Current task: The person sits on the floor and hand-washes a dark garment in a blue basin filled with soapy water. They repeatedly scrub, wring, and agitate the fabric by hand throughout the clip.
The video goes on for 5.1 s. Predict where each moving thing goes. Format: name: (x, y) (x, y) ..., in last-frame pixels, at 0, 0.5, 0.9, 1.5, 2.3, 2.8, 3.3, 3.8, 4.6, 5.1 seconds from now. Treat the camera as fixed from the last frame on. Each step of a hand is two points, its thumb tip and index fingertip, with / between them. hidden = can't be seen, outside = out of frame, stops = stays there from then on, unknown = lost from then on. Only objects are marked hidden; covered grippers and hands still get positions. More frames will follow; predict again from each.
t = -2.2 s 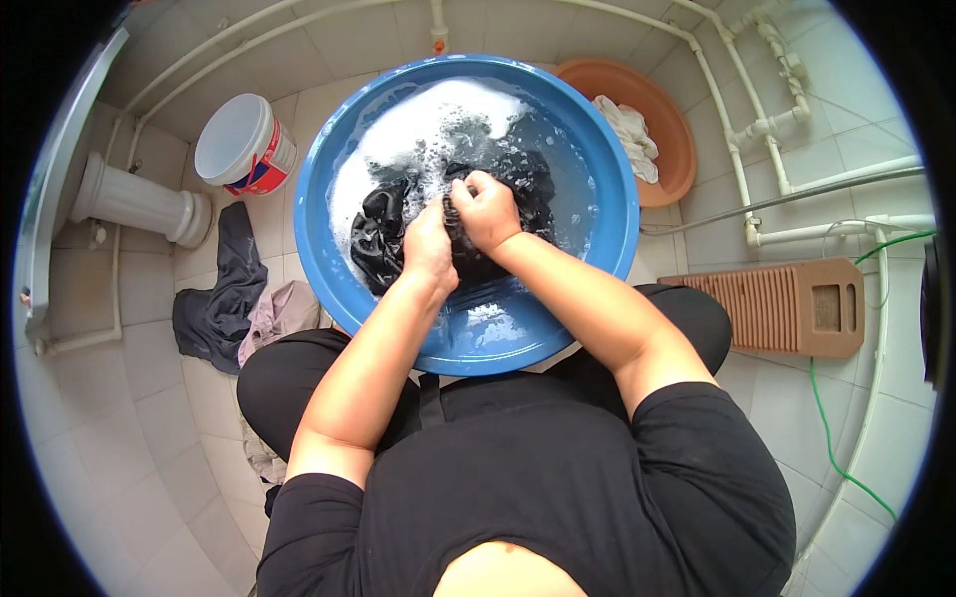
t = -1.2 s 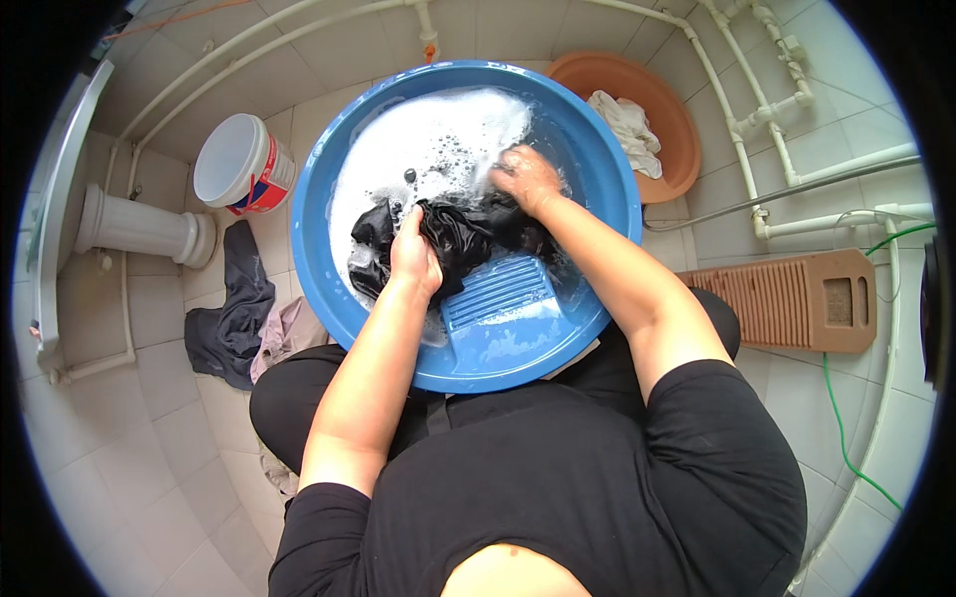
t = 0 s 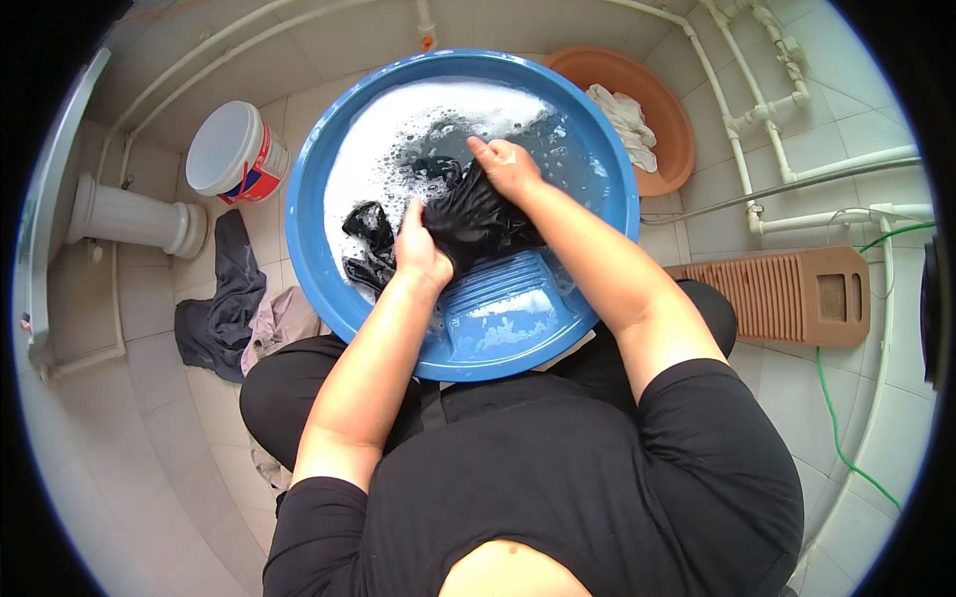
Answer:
wet black garment: (463, 224) (450, 220) (462, 222) (486, 208) (440, 203) (440, 205) (435, 210) (488, 203) (465, 222) (437, 211)
left hand: (422, 194)/(453, 189) (396, 194)/(419, 179) (403, 198)/(429, 192) (460, 197)/(453, 190) (410, 256)/(406, 242) (429, 245)/(396, 220) (374, 200)/(389, 188) (410, 199)/(427, 199) (387, 192)/(410, 195) (377, 212)/(381, 208)
right hand: (468, 148)/(482, 162) (456, 197)/(470, 180) (402, 232)/(419, 225) (488, 148)/(510, 154) (473, 209)/(468, 174) (460, 182)/(457, 169) (459, 199)/(474, 187) (407, 200)/(430, 210) (415, 176)/(435, 190) (425, 189)/(447, 172)

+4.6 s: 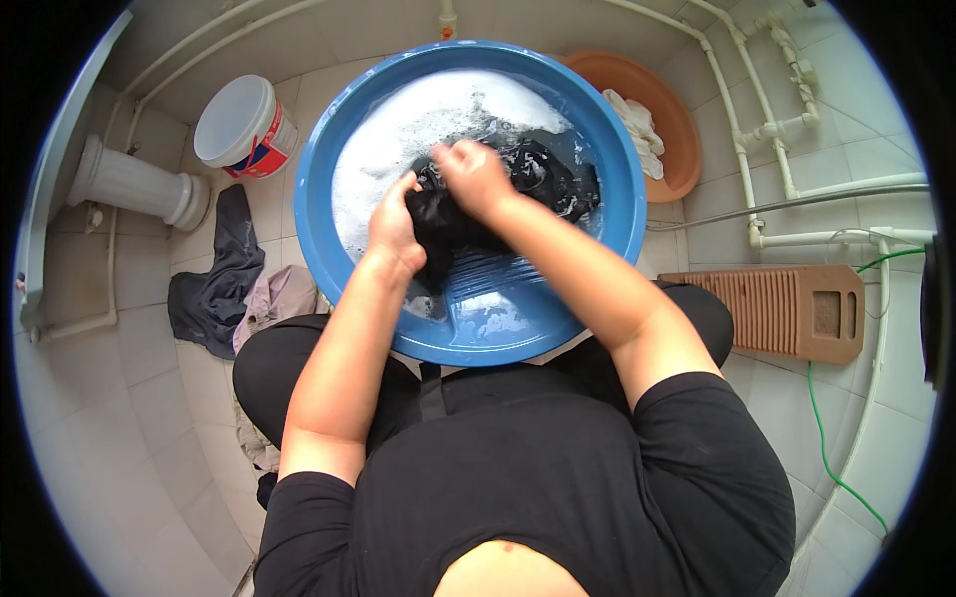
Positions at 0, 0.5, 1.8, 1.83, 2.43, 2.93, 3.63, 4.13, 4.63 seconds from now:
wet black garment: (475, 209) (445, 198) (484, 184) (483, 185) (482, 184) (483, 195) (439, 198) (451, 189) (482, 190)
left hand: (400, 173)/(423, 178) (386, 194)/(390, 190) (387, 181)/(408, 184) (387, 181)/(407, 183) (386, 174)/(390, 167) (400, 193)/(420, 191) (344, 181)/(380, 180) (401, 179)/(392, 172) (416, 177)/(437, 179)
right hand: (430, 159)/(448, 175) (435, 176)/(458, 161) (388, 182)/(408, 189) (394, 165)/(413, 173) (408, 185)/(415, 175) (384, 217)/(408, 226) (428, 131)/(451, 152) (443, 152)/(455, 145) (412, 187)/(430, 200)

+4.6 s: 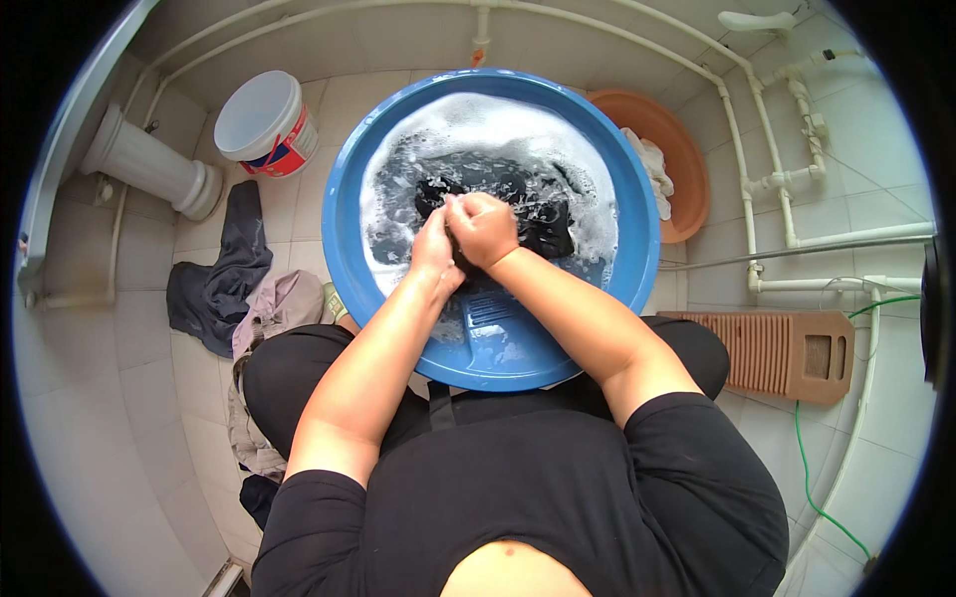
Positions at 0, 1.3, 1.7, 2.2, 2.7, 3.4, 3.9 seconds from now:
wet black garment: (508, 221) (497, 243) (485, 258) (502, 257) (503, 276) (505, 277) (498, 230)
left hand: (443, 200)/(464, 205) (459, 246)/(454, 183) (425, 226)/(432, 222) (443, 207)/(500, 200) (420, 262)/(409, 217) (500, 215)/(490, 228) (459, 204)/(425, 207)
right hand: (442, 210)/(458, 225) (489, 206)/(491, 195) (465, 312)/(462, 284) (573, 204)/(512, 207) (527, 258)/(516, 233) (506, 219)/(510, 229) (576, 173)/(572, 186)

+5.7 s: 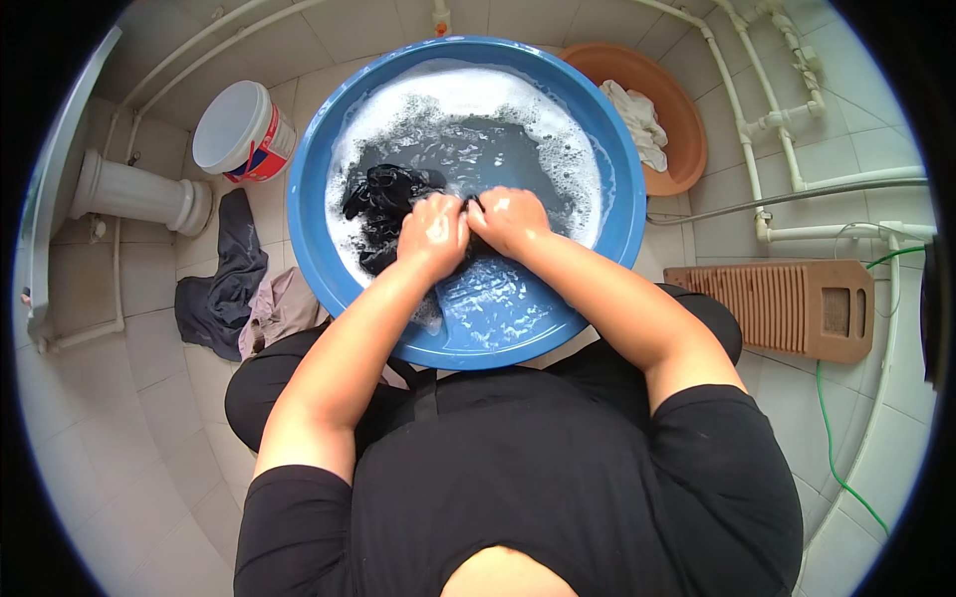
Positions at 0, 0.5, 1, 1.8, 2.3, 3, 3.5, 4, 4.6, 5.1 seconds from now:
wet black garment: (406, 212) (430, 219) (428, 211) (458, 192) (436, 197) (420, 212) (455, 202) (436, 216) (446, 216) (468, 210)
left hand: (463, 218)/(456, 208) (468, 239)/(466, 231) (454, 219)/(447, 209) (406, 192)/(426, 184) (363, 166)/(406, 157) (413, 176)/(424, 201) (395, 170)/(429, 157) (397, 173)/(424, 180) (439, 179)/(462, 183) (446, 241)/(416, 213)
right hand: (472, 208)/(486, 214) (473, 261)/(481, 252) (477, 211)/(485, 203) (503, 151)/(501, 151) (446, 159)/(458, 149) (397, 234)/(409, 233) (478, 173)/(493, 162) (386, 266)/(400, 259) (462, 158)/(477, 164) (481, 203)/(484, 181)

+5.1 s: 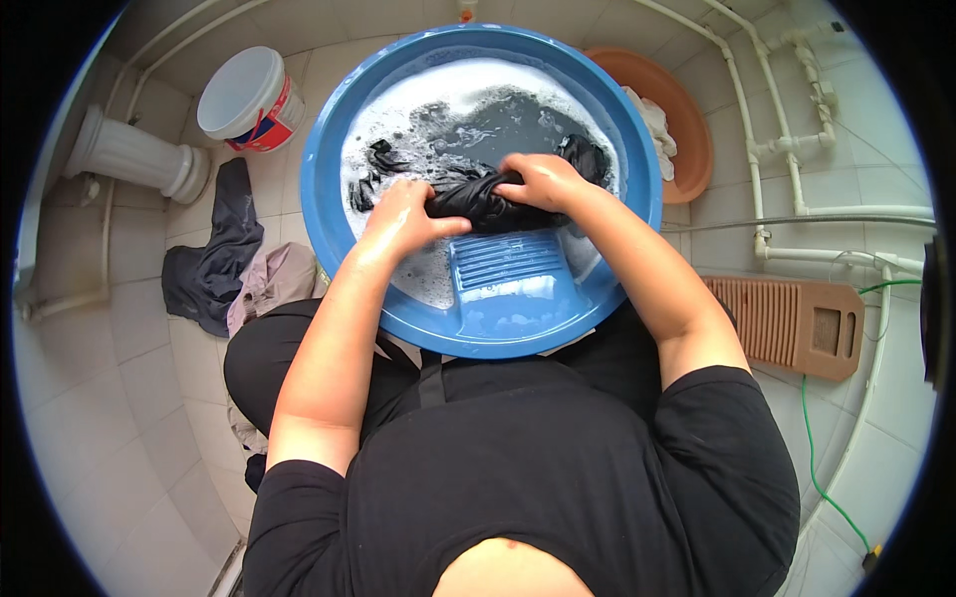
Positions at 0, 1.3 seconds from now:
left hand: (462, 228)/(432, 197) (439, 158)/(469, 156)
right hand: (500, 193)/(502, 171) (447, 163)/(470, 172)

